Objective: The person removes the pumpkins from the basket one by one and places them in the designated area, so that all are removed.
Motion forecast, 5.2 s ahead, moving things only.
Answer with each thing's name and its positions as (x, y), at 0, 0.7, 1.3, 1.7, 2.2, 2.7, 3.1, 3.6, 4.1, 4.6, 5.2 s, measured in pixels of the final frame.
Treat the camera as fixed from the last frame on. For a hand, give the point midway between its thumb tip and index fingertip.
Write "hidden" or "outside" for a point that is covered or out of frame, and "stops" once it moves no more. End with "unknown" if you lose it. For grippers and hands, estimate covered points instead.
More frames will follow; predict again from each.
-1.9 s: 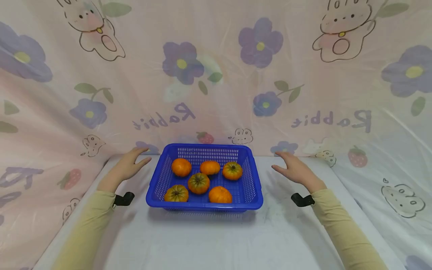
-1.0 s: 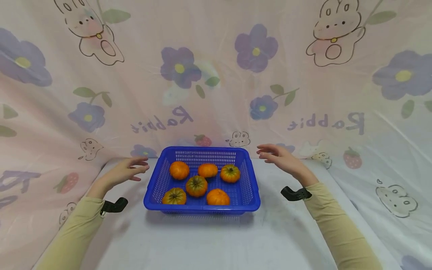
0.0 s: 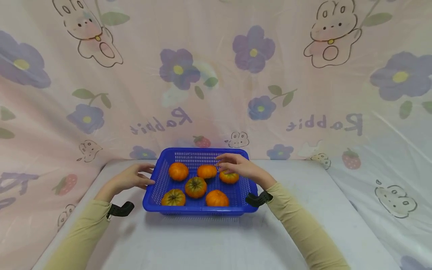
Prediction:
small orange pumpkin with green top: (173, 199) (173, 199) (173, 199) (173, 199) (173, 199) (173, 199) (173, 199) (173, 199) (173, 198) (175, 197) (180, 187)
right hand: (219, 164) (196, 173) (183, 181) (176, 182) (174, 184) (176, 187) (174, 189) (174, 191) (177, 192) (177, 192) (185, 180)

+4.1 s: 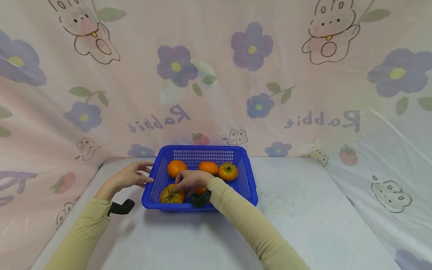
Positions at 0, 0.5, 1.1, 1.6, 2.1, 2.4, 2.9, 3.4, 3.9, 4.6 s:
small orange pumpkin with green top: (172, 195) (173, 195) (179, 185) (201, 163) (221, 156) (234, 153) (256, 150) (266, 158) (264, 165) (259, 171)
right hand: (176, 190) (176, 189) (183, 178) (207, 158) (227, 150) (241, 147) (265, 147) (276, 155) (274, 163) (269, 170)

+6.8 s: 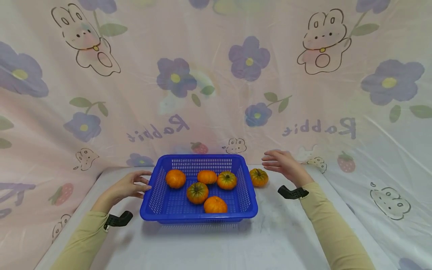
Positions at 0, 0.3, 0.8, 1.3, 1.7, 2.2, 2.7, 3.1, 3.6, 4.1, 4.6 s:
right hand: (269, 153) (257, 154) (237, 162) (224, 173) (217, 183) (215, 186) (212, 192) (212, 198) (212, 201) stops

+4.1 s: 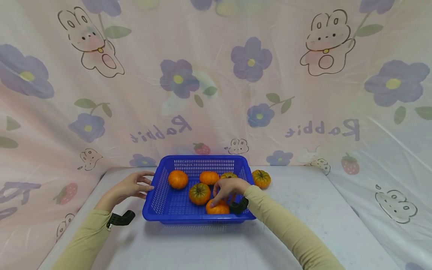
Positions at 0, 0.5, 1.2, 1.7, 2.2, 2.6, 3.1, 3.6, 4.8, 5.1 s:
small orange pumpkin with green top: (218, 208) (217, 207) (221, 204) (223, 202) (225, 200) (227, 199) (227, 195) (229, 185) (270, 179) (278, 181)
right hand: (215, 203) (212, 204) (216, 200) (218, 196) (220, 197) (222, 196) (224, 190) (231, 177) (279, 172) (287, 174)

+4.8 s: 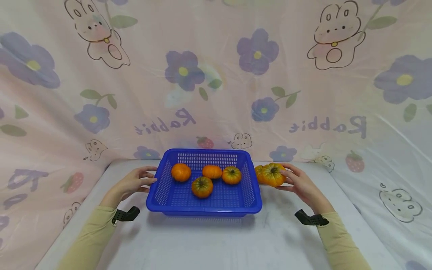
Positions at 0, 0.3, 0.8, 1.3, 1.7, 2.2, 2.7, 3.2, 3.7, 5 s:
small orange pumpkin with green top: (273, 175) (281, 176) (285, 178) (288, 178) (289, 178) (288, 177) (286, 175) stops
right hand: (282, 167) (290, 170) (296, 172) (298, 174) (299, 175) (300, 176) (298, 175) (295, 175) (301, 178) (286, 158)

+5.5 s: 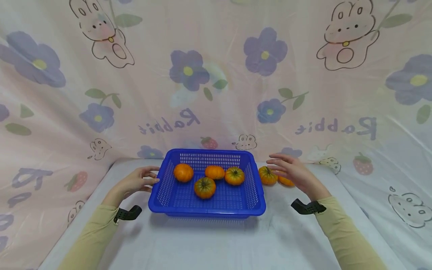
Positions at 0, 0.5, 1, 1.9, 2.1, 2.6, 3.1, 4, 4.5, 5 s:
small orange pumpkin with green top: (235, 176) (235, 176) (235, 176) (235, 176) (234, 177) (233, 178) (229, 183) (227, 185) stops
right hand: (274, 158) (255, 160) (242, 159) (235, 161) (234, 164) (233, 163) (229, 171) (231, 181) (230, 183) (228, 184)

